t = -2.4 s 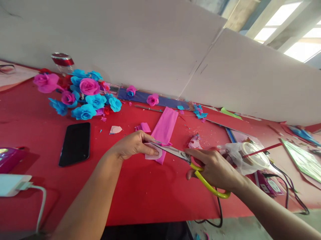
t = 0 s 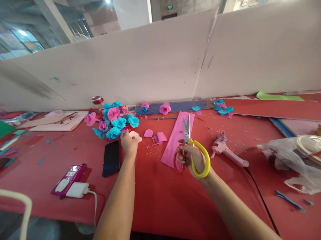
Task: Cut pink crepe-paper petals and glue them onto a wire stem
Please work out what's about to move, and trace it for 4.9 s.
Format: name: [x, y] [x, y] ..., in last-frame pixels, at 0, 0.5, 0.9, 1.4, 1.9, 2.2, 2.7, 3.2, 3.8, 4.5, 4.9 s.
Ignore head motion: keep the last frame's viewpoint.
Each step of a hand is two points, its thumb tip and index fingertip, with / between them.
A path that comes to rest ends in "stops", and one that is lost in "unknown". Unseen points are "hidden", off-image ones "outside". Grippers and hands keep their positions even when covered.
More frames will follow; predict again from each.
yellow and red handled scissors: [189, 143] [189, 141] [191, 140] [195, 140] [198, 140] [197, 140] [198, 140] [194, 140] stops
pink crepe-paper petal stack: [148, 133] [154, 131] [168, 138] [174, 141] [176, 144] [175, 143] [168, 140] [172, 142] stops
left hand: [133, 136]/[131, 129] [151, 133]/[150, 133] [164, 144]/[167, 144] [168, 149]/[173, 151] [172, 149]/[172, 147] [171, 148]/[169, 146] [167, 145]/[164, 143] [168, 146]/[166, 143] [169, 148]/[169, 144] [170, 152]/[173, 143] [170, 152]/[173, 143]
right hand: [180, 146]/[181, 141] [179, 147]/[180, 140] [180, 146]/[180, 137] [180, 145]/[185, 135] [183, 145]/[186, 133] [183, 145]/[186, 134] [182, 143]/[187, 135] [178, 147]/[183, 137] stops

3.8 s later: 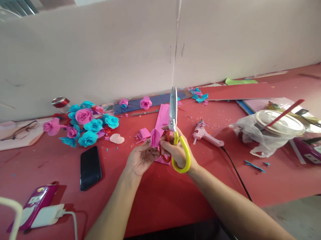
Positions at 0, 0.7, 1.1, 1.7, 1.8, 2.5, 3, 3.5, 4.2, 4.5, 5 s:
pink crepe-paper petal stack: [155, 138] [155, 139] [156, 138] [152, 146] [152, 145] [132, 127] stops
folded pink crepe-paper piece: [144, 133] [144, 133] [144, 133] [144, 133] [144, 133] [144, 133] [145, 135] [152, 142] [143, 142] stops
left hand: [152, 144]/[152, 139] [154, 147]/[156, 138] [153, 147]/[156, 138] [150, 146]/[146, 136] [150, 146]/[145, 139] [129, 129]/[129, 127] [146, 134]/[142, 132] [150, 135]/[151, 141] [113, 142]/[114, 140] [116, 142]/[118, 139] [113, 144]/[117, 139]
right hand: [161, 141]/[163, 130] [157, 145]/[162, 130] [156, 144]/[163, 130] [155, 148]/[160, 132] [156, 147]/[161, 132] [163, 138]/[166, 131] [161, 140]/[164, 132] [159, 140]/[166, 131] stops

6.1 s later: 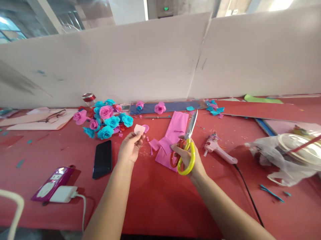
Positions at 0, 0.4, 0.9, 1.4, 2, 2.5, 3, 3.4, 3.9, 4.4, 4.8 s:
yellow and red handled scissors: [187, 140] [195, 142] [191, 142] [189, 142] [192, 139] stops
folded pink crepe-paper piece: [155, 145] [155, 145] [155, 145] [168, 143] [174, 139] [174, 140] [171, 141] stops
pale pink petal template: [139, 130] [169, 140] [172, 139] [170, 140] [171, 142] [170, 142] [170, 142] [169, 142] [168, 142] stops
left hand: [144, 134]/[139, 134] [170, 146]/[168, 146] [172, 144]/[167, 147] [169, 144]/[164, 145] [170, 142]/[165, 141] [169, 145]/[163, 140] [168, 142]/[162, 136] [168, 142]/[161, 135] [168, 143]/[161, 136] [170, 141]/[170, 141] [170, 144]/[171, 140]
right hand: [173, 145]/[180, 138] [179, 141]/[189, 136] [174, 145]/[184, 136] [172, 145]/[182, 138] [173, 143]/[183, 136] stops

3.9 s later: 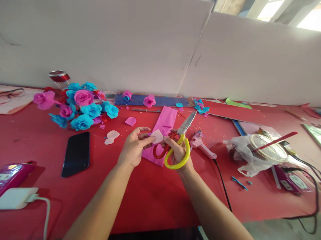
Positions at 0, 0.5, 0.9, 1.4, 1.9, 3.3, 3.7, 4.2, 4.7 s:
yellow and red handled scissors: [180, 135] [181, 135] [183, 135] [183, 135] [173, 135] [155, 150] [155, 150] [155, 151] [162, 144]
folded pink crepe-paper piece: [159, 135] [158, 134] [157, 135] [157, 134] [147, 126] [133, 123] [133, 124] [134, 123] [134, 133]
pale pink petal template: [156, 137] [155, 135] [156, 137] [156, 136] [142, 129] [128, 127] [128, 127] [129, 127] [132, 129]
left hand: [156, 137]/[149, 129] [159, 136]/[158, 135] [159, 139]/[160, 135] [158, 137]/[159, 134] [144, 128]/[143, 128] [130, 124]/[130, 124] [130, 124]/[128, 124] [131, 125]/[128, 124] [137, 128]/[136, 128]
right hand: [165, 137]/[172, 131] [163, 138]/[172, 131] [164, 137]/[172, 130] [164, 138]/[172, 130] [159, 140]/[164, 130] [149, 156]/[148, 151] [148, 157]/[148, 152] [148, 155]/[151, 156] [155, 144]/[154, 146]

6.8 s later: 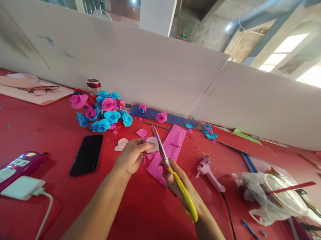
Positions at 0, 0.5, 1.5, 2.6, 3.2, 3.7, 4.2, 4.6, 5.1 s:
yellow and red handled scissors: [170, 168] [169, 169] [187, 161] hidden [169, 169] [169, 173] [175, 178] [177, 183] [177, 180]
folded pink crepe-paper piece: [153, 146] [149, 148] [168, 163] [153, 145] [150, 146] [146, 149] [146, 152] [149, 155] [148, 154]
pale pink petal template: [152, 144] [148, 145] [167, 164] [153, 144] [150, 144] [144, 147] [144, 155] stops
left hand: [155, 144]/[154, 143] [151, 146]/[150, 143] [173, 166]/[171, 164] [156, 143]/[154, 141] [154, 144]/[153, 142] [147, 149]/[143, 148] [145, 158]/[144, 154] [148, 161]/[144, 156] [147, 161]/[147, 156]
right hand: [166, 174]/[162, 172] [164, 177]/[163, 175] [173, 164]/[180, 156] unknown

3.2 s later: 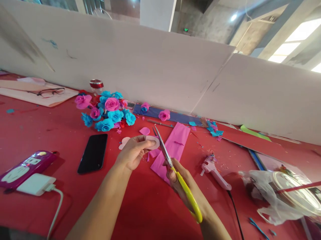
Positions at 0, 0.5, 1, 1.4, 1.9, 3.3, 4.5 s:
yellow and red handled scissors: [172, 167] [172, 171] [179, 175] [181, 181] [181, 178] [196, 153] [191, 157]
folded pink crepe-paper piece: [153, 144] [149, 147] [149, 150] [152, 153] [151, 153] [173, 158] [171, 161]
pale pink petal template: [152, 142] [147, 145] [147, 153] [149, 156] [149, 155] [172, 156] [167, 158]
left hand: [157, 142]/[156, 140] [150, 147]/[146, 147] [149, 156]/[147, 152] [151, 159]/[147, 154] [150, 158]/[150, 154] [175, 158]/[170, 156] [173, 162]/[169, 159]
right hand: [168, 173]/[166, 174] [169, 180]/[169, 178] [182, 186]/[174, 178] [187, 185]/[176, 175] [185, 187]/[175, 175] [182, 160]/[186, 148] [178, 166]/[183, 152]

